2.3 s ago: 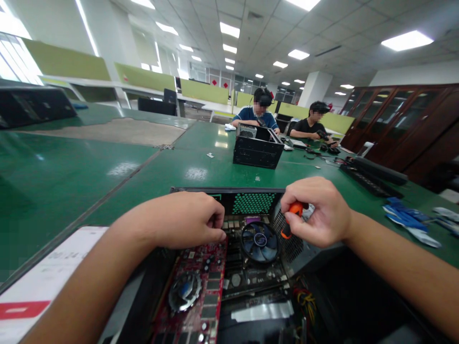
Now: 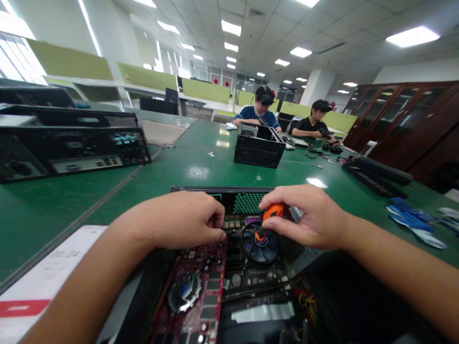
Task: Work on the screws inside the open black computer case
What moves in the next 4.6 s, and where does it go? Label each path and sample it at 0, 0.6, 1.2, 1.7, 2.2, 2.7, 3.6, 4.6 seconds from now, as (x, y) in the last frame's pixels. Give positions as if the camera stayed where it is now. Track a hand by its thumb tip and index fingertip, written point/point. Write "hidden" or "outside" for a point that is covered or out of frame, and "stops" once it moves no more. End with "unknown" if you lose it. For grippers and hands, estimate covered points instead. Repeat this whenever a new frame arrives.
orange and black screwdriver: (265, 224) (280, 203) (271, 194) (259, 181) (251, 188) (252, 190) (250, 191) (295, 216)
right hand: (258, 226)/(258, 218) (272, 196)/(281, 193) (259, 188)/(273, 189) (246, 174)/(254, 181) (241, 181)/(247, 185) (241, 181)/(246, 185) (251, 186)/(239, 186) (284, 206)/(292, 213)

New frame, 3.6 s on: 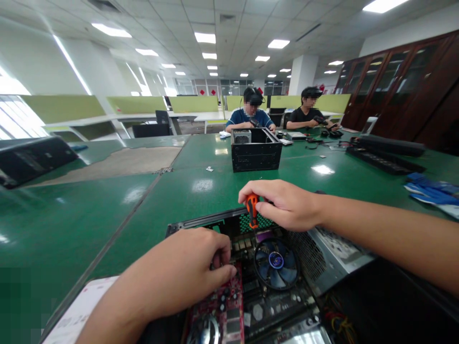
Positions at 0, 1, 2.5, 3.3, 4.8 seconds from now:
orange and black screwdriver: (252, 215) (309, 249) (302, 247) (278, 249) (262, 216)
right hand: (253, 209)/(240, 211) (294, 236)/(304, 246) (290, 240)/(294, 256) (275, 249)/(264, 250) (262, 213)/(258, 206)

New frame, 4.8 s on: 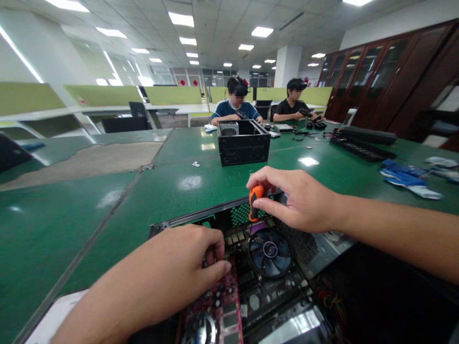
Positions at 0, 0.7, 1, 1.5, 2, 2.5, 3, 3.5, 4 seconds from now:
orange and black screwdriver: (255, 207) (255, 210) (261, 206) (301, 230) (294, 236) (291, 233) (305, 230) (314, 224) (308, 230)
right hand: (254, 204)/(249, 197) (249, 210)/(247, 202) (269, 206)/(258, 209) (300, 226)/(317, 237) (296, 231)/(306, 241) (287, 231)/(274, 236) (304, 229)/(296, 225) (309, 219)/(301, 219) (300, 233)/(295, 216)

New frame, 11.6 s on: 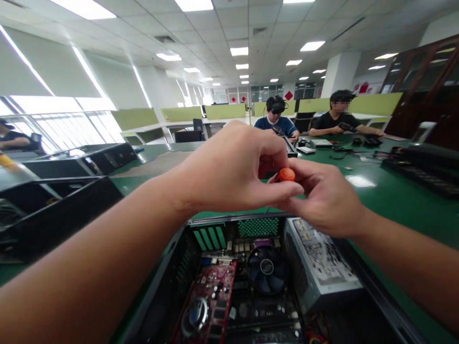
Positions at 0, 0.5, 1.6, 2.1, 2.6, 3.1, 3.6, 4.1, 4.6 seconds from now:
orange and black screwdriver: (284, 178) (271, 206) (272, 210) (272, 217) (273, 219) (273, 236) (275, 244) (275, 243) (272, 243)
right hand: (253, 201)/(258, 184) (253, 203)/(252, 193) (266, 210)/(257, 207) (266, 215)/(259, 214) (260, 220)/(254, 206) (266, 235)/(258, 233) (265, 253)/(268, 248) (266, 252)/(271, 248) (250, 269)/(263, 247)

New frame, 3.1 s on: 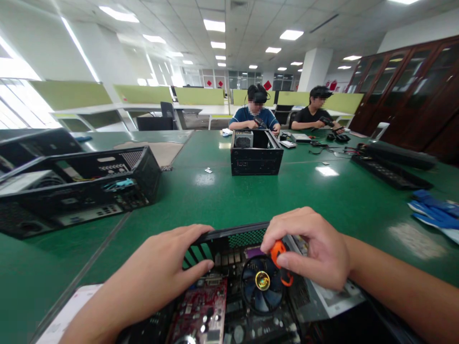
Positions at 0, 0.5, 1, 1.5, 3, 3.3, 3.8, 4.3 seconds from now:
orange and black screwdriver: (283, 266) (282, 272) (283, 271) (279, 271) (251, 242) (252, 245) (256, 246) (276, 227)
right hand: (273, 265)/(263, 263) (271, 285)/(275, 279) (274, 284)/(279, 280) (258, 314)/(269, 277) (255, 244)/(235, 234) (255, 246)/(234, 238) (243, 250)/(240, 238) (274, 215)/(262, 215)

